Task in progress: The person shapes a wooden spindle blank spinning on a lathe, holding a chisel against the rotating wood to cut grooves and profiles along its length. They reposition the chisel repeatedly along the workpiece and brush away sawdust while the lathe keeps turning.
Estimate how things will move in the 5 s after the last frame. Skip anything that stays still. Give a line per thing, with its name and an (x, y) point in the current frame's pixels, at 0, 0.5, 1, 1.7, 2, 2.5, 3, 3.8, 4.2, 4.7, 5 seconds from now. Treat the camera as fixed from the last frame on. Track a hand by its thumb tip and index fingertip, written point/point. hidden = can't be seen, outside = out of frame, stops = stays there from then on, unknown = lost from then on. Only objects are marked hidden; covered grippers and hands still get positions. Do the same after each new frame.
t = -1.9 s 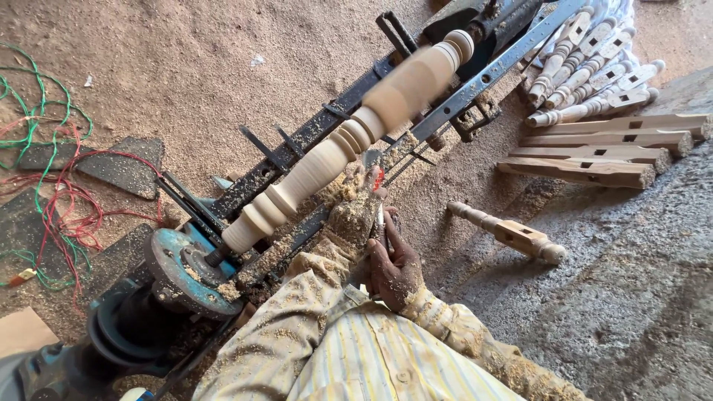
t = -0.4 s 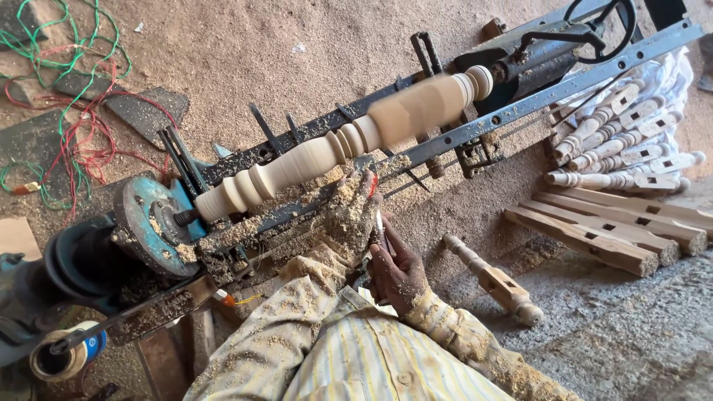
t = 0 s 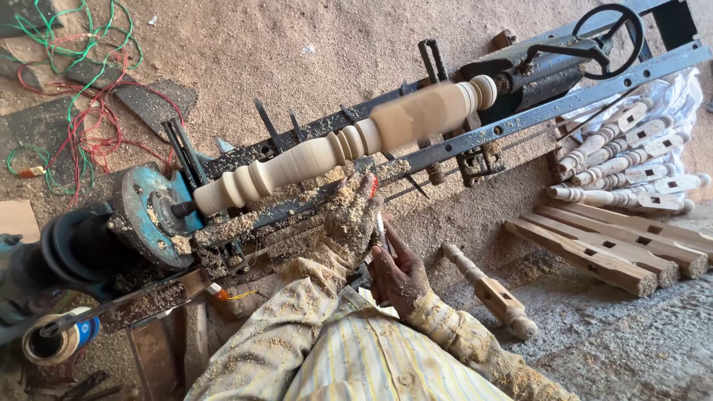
red-necked chisel with wooden handle: (379, 223) (383, 223) (398, 213) (439, 259) (438, 267) (425, 237) (367, 229) (360, 227) (359, 226) (346, 231) (338, 233)
flat dark metal rod: (266, 121) (266, 121) (266, 121) (265, 131) (325, 126) (321, 121) stops
left hand: (383, 210)/(388, 189) (375, 213)/(382, 189) (351, 248)/(342, 227) (300, 200)/(300, 200) (349, 200)/(349, 202) (350, 237)/(351, 236) (369, 249)/(365, 202) (360, 223)/(355, 194) (358, 218)/(358, 193) (351, 206)/(351, 191) (345, 219)/(345, 196)
right hand: (377, 250)/(380, 219) (385, 249)/(385, 218) (411, 245)/(407, 222) (458, 307)/(462, 274) (456, 312)/(455, 276) (440, 281)/(433, 258) (382, 260)/(372, 231) (359, 257)/(363, 231) (352, 259)/(357, 231) (328, 262)/(338, 234) (317, 264)/(332, 234)

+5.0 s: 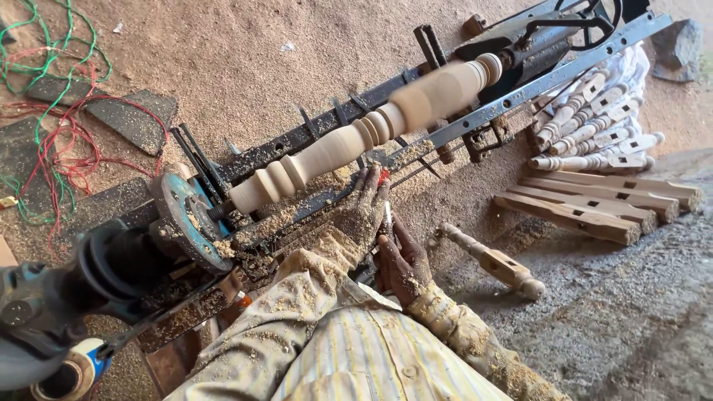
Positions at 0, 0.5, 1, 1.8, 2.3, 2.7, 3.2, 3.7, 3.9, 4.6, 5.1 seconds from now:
red-necked chisel with wooden handle: (387, 212) (373, 215) (359, 213) (412, 190) (410, 186) (408, 189) (413, 188) (411, 192) (410, 192) (406, 199) (402, 204)
left hand: (384, 200)/(383, 178) (376, 199)/(379, 183) (367, 209)/(374, 190) (405, 209)/(382, 169) (413, 197)/(385, 166) (408, 185)/(389, 160) (403, 183)/(373, 163) (410, 191)/(396, 170) (410, 198)/(396, 172) (399, 201)/(397, 179) (399, 204)/(393, 179)
right hand: (383, 240)/(386, 211) (361, 242)/(372, 213) (336, 235)/(351, 202) (438, 205)/(422, 193) (438, 197)/(418, 186) (437, 195)/(417, 195) (440, 198)/(415, 193) (435, 204)/(415, 193) (434, 206)/(412, 201) (427, 215)/(406, 205) (418, 224)/(399, 213)

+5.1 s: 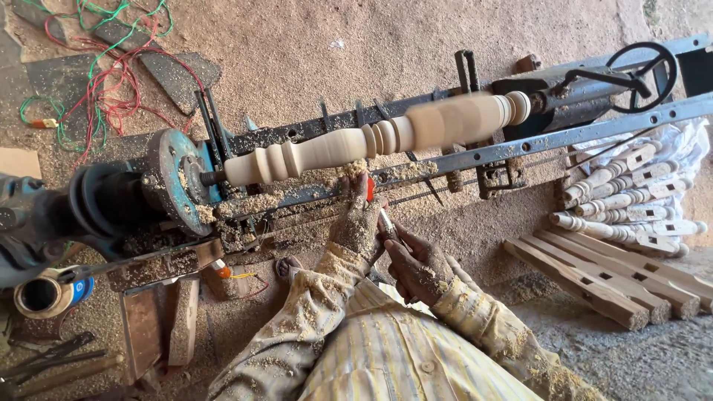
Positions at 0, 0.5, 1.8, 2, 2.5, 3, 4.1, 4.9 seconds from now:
red-necked chisel with wooden handle: (383, 219) (375, 222) (348, 228) (345, 228) (335, 227) (327, 230) (316, 234) (319, 234)
left hand: (383, 219)/(383, 192) (374, 223)/(377, 199) (347, 229)/(354, 187) (341, 227)/(350, 191) (329, 226)/(342, 194) (323, 225)/(338, 197) (314, 218)/(330, 199) (320, 221)/(335, 195)
right hand: (390, 244)/(378, 228) (378, 248)/(373, 226) (344, 255)/(351, 231) (337, 259)/(348, 231) (323, 272)/(329, 250) (312, 274)/(321, 240) (299, 281)/(316, 232) (304, 279)/(321, 233)

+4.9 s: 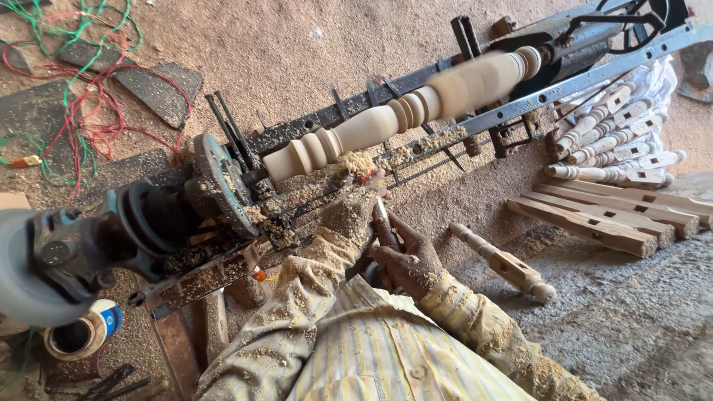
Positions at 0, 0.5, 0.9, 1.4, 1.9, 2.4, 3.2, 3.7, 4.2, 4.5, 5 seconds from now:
red-necked chisel with wooden handle: (379, 209) (388, 209) (409, 205) (425, 200) (435, 194) (440, 191) (448, 183) (450, 180) (450, 178) (453, 177) (463, 172)
left hand: (376, 196)/(384, 169) (383, 202)/(390, 175) (403, 203)/(409, 169) (412, 204)/(424, 164) (424, 199)/(434, 160) (427, 195)/(436, 156) (433, 192)/(440, 148) (435, 188)/(440, 148) (441, 184)/(442, 144) (446, 185)/(444, 147) (452, 186)/(453, 149)
right hand: (378, 253)/(380, 208) (387, 251)/(389, 209) (413, 247)/(410, 207) (432, 239)/(424, 203) (442, 232)/(430, 198) (449, 228)/(436, 198) (463, 218)/(450, 186) (470, 211)/(451, 181) (470, 210)/(453, 180) (473, 208)/(456, 179) (488, 198)/(463, 175)

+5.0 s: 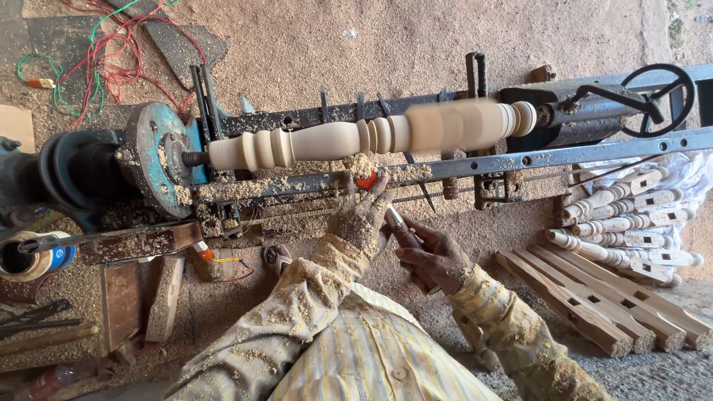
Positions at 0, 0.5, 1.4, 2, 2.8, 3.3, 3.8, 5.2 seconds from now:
red-necked chisel with wooden handle: (392, 216) (402, 211) (390, 209) (309, 231) (295, 228) (283, 229) (283, 226) (270, 223)
left hand: (383, 227)/(394, 189) (402, 223)/(398, 189) (388, 224)/(389, 189) (311, 247)/(312, 202) (296, 239)/(303, 207) (278, 229)/(295, 192) (297, 229)/(315, 195) (290, 174)/(314, 180)
right hand: (399, 253)/(390, 220) (417, 246)/(402, 208) (400, 250)/(400, 214) (310, 263)/(315, 232) (285, 259)/(295, 233) (268, 261)/(285, 233) (255, 258)/(276, 230) (205, 243)/(234, 218)

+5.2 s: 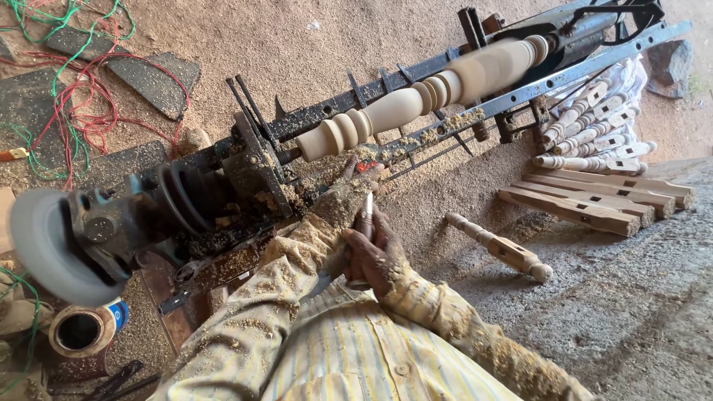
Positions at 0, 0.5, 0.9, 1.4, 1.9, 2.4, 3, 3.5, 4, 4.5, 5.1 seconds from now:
red-necked chisel with wooden handle: (367, 207) (357, 207) (364, 205) (376, 203) (389, 201) (393, 207) (393, 200) (398, 198) (403, 193) (405, 189) (409, 184)
left hand: (349, 165)/(373, 163) (353, 175)/(376, 181) (363, 178)/(376, 170) (362, 175)/(373, 164) (391, 199)/(390, 172) (368, 213)/(385, 188) (376, 209)/(387, 181) (393, 205)/(390, 176) (396, 206)/(393, 176) (395, 209)/(395, 176) (402, 200)/(395, 166)
right hand: (349, 232)/(357, 205) (333, 234)/(350, 194) (345, 236)/(353, 194) (373, 240)/(374, 195) (393, 239)/(384, 195) (415, 236)/(401, 204) (414, 224)/(400, 200) (421, 222)/(404, 201) (429, 215)/(410, 194) (436, 207)/(413, 187) (440, 196)/(417, 181)

